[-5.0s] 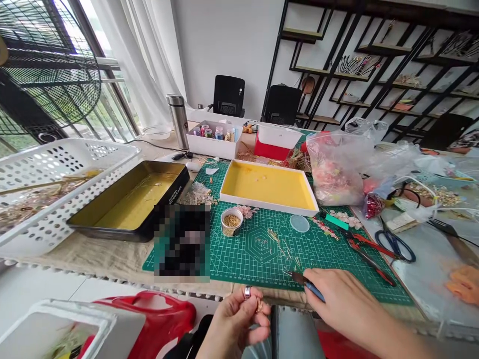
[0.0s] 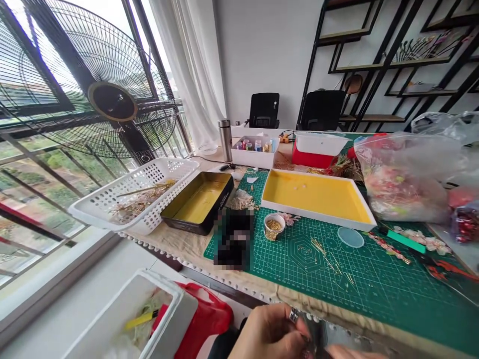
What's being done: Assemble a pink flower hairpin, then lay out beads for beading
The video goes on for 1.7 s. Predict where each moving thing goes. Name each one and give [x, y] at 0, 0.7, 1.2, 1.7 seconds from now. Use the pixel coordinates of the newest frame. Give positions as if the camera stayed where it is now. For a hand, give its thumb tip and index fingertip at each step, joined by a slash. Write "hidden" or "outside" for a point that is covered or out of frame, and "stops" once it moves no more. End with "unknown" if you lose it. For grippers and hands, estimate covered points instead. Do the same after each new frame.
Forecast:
blue-handled pliers: hidden hidden [330, 347] [340, 356]
small gold bead piece: hidden [305, 325] [312, 325] [316, 333]
left hand: [319, 338]/[309, 340] [312, 324]/[308, 332] [318, 325]/[313, 337] [321, 322]/[310, 336]

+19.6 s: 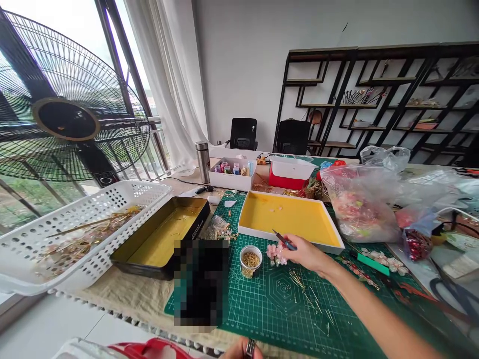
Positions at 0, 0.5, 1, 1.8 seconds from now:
blue-handled pliers: [286, 241] [346, 314] [347, 325] [349, 343]
pink flower hairpin: [277, 254] [335, 345] [338, 358] outside
right hand: [279, 253]/[281, 248] [356, 346]/[331, 319] unknown

